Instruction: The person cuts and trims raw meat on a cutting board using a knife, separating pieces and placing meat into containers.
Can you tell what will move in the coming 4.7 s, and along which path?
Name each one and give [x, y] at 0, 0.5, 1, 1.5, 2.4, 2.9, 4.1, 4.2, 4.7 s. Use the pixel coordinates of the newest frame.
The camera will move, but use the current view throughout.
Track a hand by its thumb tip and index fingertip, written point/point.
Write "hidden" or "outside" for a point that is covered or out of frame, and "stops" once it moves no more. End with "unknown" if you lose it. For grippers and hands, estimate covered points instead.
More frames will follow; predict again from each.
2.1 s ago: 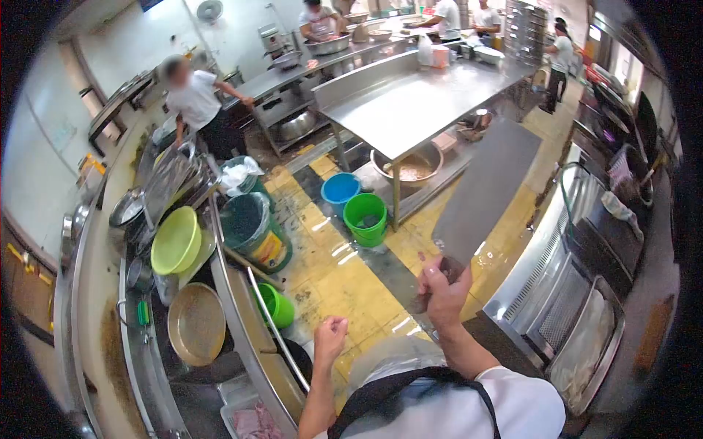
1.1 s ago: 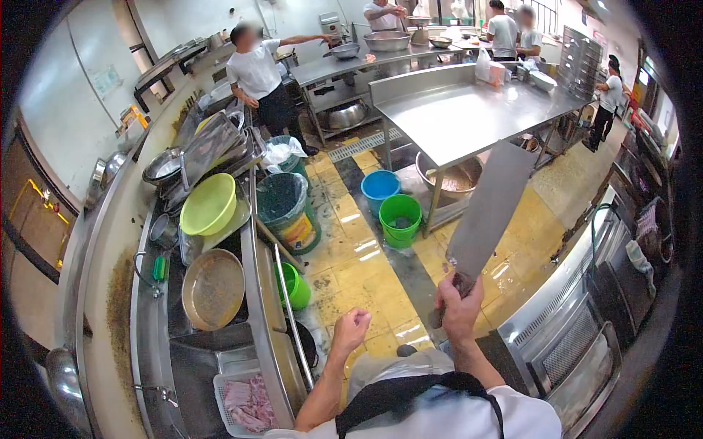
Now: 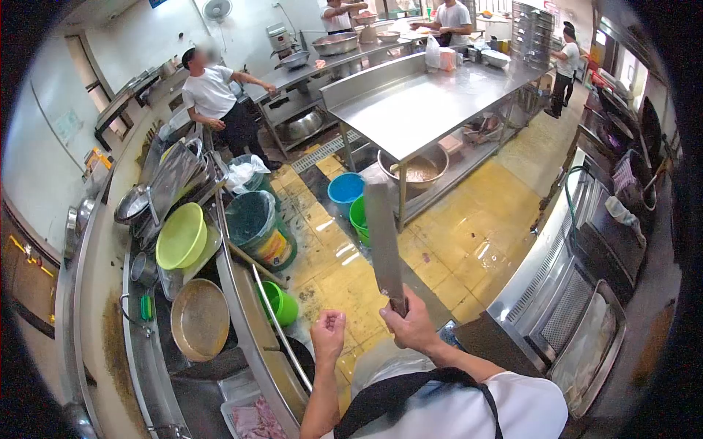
steel cleaver: [384, 247] [374, 263] [358, 277] [315, 308] outside outside outside outside outside
left hand: [342, 314]/[341, 316] [348, 314]/[347, 318] [344, 318]/[343, 322] [322, 348]/[322, 350] outside outside outside outside outside
right hand: [382, 309]/[385, 296] [379, 320]/[380, 306] [373, 329]/[372, 313] [348, 344]/[344, 336] outside outside outside outside outside

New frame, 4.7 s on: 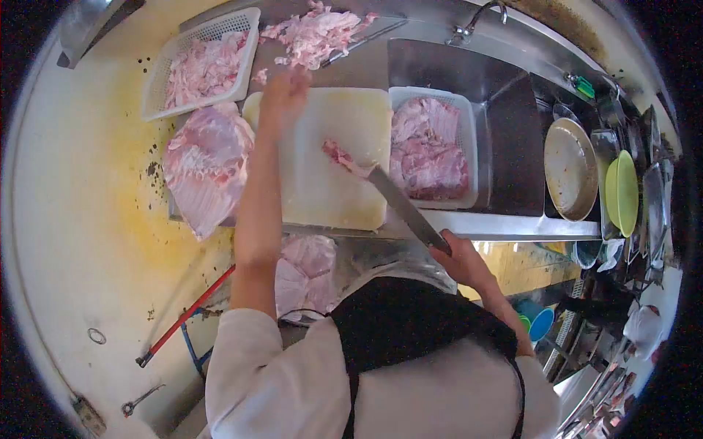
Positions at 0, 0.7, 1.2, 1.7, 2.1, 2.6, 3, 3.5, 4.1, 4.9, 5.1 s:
steel cleaver: [404, 209] [409, 171] [375, 170] [356, 194] [390, 185] [359, 186] [338, 203] [417, 148] [376, 178] [246, 168] [263, 188]
small strip of raw meat: [345, 159] [350, 150] [335, 166] [331, 164] [327, 163] [327, 163] [327, 163] hidden hidden hidden hidden
left hand: [309, 76]/[301, 81] [331, 157]/[324, 155] [315, 184]/[310, 179] [305, 188]/[300, 184] [293, 194]/[292, 192] [300, 182]/[302, 180] [313, 190]/[309, 185] [315, 203]/[311, 200] [218, 133]/[210, 122] [243, 180]/[240, 180] [242, 183]/[241, 182]
right hand: [434, 252]/[442, 244] [422, 224]/[424, 204] [404, 211]/[405, 191] [389, 240]/[389, 219] [414, 233]/[419, 211] [381, 234]/[387, 217] [369, 241]/[371, 222] [422, 193]/[433, 174] [394, 221]/[399, 209] [270, 208]/[279, 197] [289, 224]/[295, 211]

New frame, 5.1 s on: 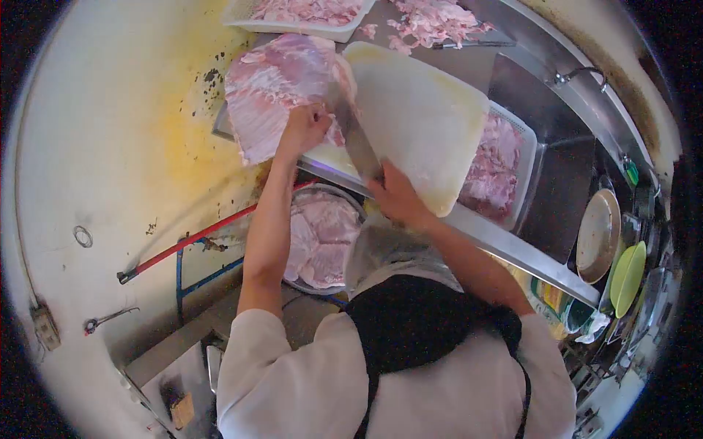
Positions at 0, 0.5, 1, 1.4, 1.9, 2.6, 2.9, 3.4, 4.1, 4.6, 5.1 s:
steel cleaver: [354, 134] [345, 116] [328, 177] [429, 160] [465, 181] [458, 160] [458, 162] [459, 160] [445, 191] [504, 199] [533, 194]
large slab of raw ribs: [286, 93] [285, 92] [294, 94] [278, 95] [278, 95] [292, 92] [296, 94] [332, 122] [330, 116] [376, 120] [422, 138]
pale flap of fat: hidden [315, 117] [302, 73] outside hidden hidden hidden hidden hidden hidden hidden
left hand: [327, 121]/[325, 119] [307, 110]/[312, 111] [272, 64]/[276, 67] outside [249, 130]/[243, 127] [241, 123]/[249, 121] [248, 136]/[254, 129] [368, 187]/[376, 193] [308, 152]/[315, 146] [397, 149]/[400, 133] [475, 94]/[474, 88]
right hand: [369, 180]/[377, 170] [360, 161]/[362, 160] [365, 211]/[370, 207] [444, 216]/[443, 210] [465, 229]/[466, 224] [463, 206]/[465, 202] [464, 206]/[467, 207] [466, 201]/[467, 203] [463, 231]/[459, 223] [512, 242]/[506, 237] [531, 240]/[531, 232]

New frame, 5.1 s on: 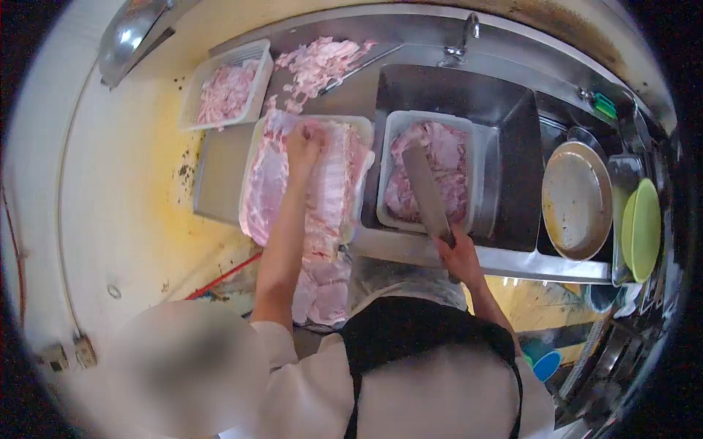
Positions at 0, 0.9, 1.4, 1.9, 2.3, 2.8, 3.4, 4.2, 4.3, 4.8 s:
steel cleaver: [426, 193] [443, 251] [457, 313] [445, 350] [449, 354] [466, 344] [468, 352] [454, 353] [464, 336] [470, 342]
honing steel rod: [361, 67] hidden hidden hidden hidden [446, 333] [467, 347] [429, 353] [445, 354] [458, 334]
left hand: [320, 131]/[320, 126] [344, 91]/[341, 80] [350, 80]/[351, 84] [431, 335]/[433, 328] [434, 370]/[431, 359] [413, 350]/[408, 342] [412, 359]/[407, 352] [408, 361]/[404, 352] [411, 361]/[407, 353] [401, 348]/[396, 343]
right hand: [436, 242]/[441, 233] [393, 257]/[401, 269] [439, 330]/[442, 333] [442, 374]/[450, 373] [438, 380]/[446, 378] [436, 366]/[444, 364] [439, 376]/[452, 371] [439, 374]/[446, 373] [442, 361]/[451, 355] [437, 361]/[444, 359]

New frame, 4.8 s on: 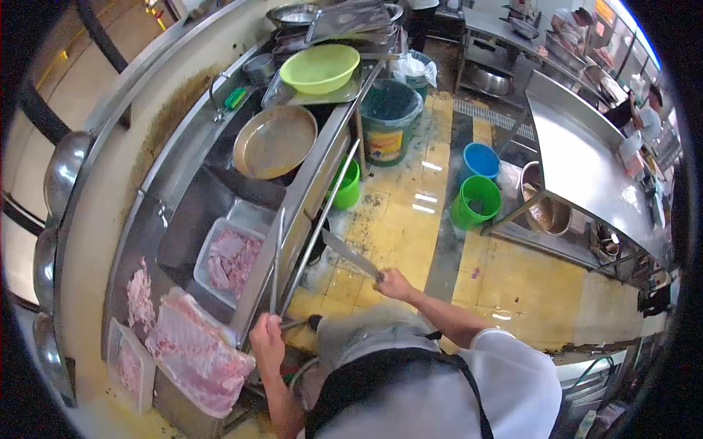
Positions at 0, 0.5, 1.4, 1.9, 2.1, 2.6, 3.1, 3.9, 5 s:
steel cleaver: [351, 255] [338, 275] [344, 267] [294, 268] [233, 268] [235, 280] [191, 315] [211, 363] [162, 363]
honing steel rod: [277, 266] [282, 269] [244, 264] [194, 298] [215, 280] [176, 287] [156, 290] stops
large slab of raw ribs: [198, 353] [198, 353] [198, 353] [198, 353] [198, 353] [198, 353] [189, 350] [170, 353] [184, 366]
left hand: [273, 318]/[277, 323] [275, 311]/[280, 319] [244, 317]/[249, 318] [217, 348]/[222, 345] [215, 331]/[222, 330] [149, 304]/[150, 307] [148, 335]/[150, 336] [174, 387]/[173, 386] [174, 372]/[173, 373]
right hand: [369, 290]/[373, 282] [368, 289]/[377, 286] [363, 286]/[376, 282] [319, 284]/[323, 278] [257, 285]/[261, 279] [256, 291]/[270, 288] [209, 321]/[215, 319] [225, 350]/[229, 348] [175, 361]/[177, 357]

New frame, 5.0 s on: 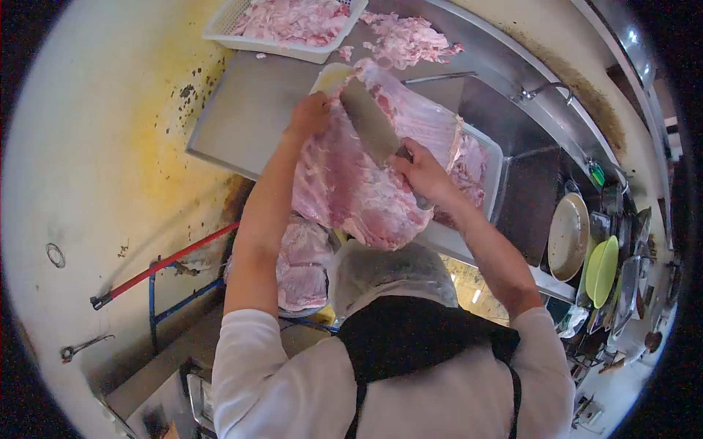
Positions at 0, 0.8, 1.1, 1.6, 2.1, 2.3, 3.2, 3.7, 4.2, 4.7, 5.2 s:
steel cleaver: [370, 121] [343, 174] [401, 124] [379, 104] [394, 154] [402, 176] [400, 119] [387, 106] [412, 139] [405, 183] [421, 196]
large slab of raw ribs: [371, 159] [385, 143] [385, 143] [366, 160] [376, 164] [391, 160] [416, 144] [416, 136] [412, 138] [398, 156] [398, 166]
left hand: [327, 109]/[324, 105] [296, 81]/[294, 83] [342, 70]/[338, 67] [339, 114]/[334, 100] [334, 108]/[336, 100] [342, 104]/[338, 98] [334, 111]/[342, 103] [323, 107]/[329, 102] [352, 129]/[334, 139] [332, 121]/[331, 131] [353, 128]/[332, 125]
right hand: [389, 159]/[391, 155] [377, 210]/[371, 204] [426, 168]/[429, 160] [403, 133]/[407, 132] [407, 187]/[407, 188] [420, 209]/[422, 206] [424, 160]/[420, 153] [413, 137]/[409, 127] [437, 179]/[430, 172] [429, 218]/[426, 212] [440, 243]/[437, 233]

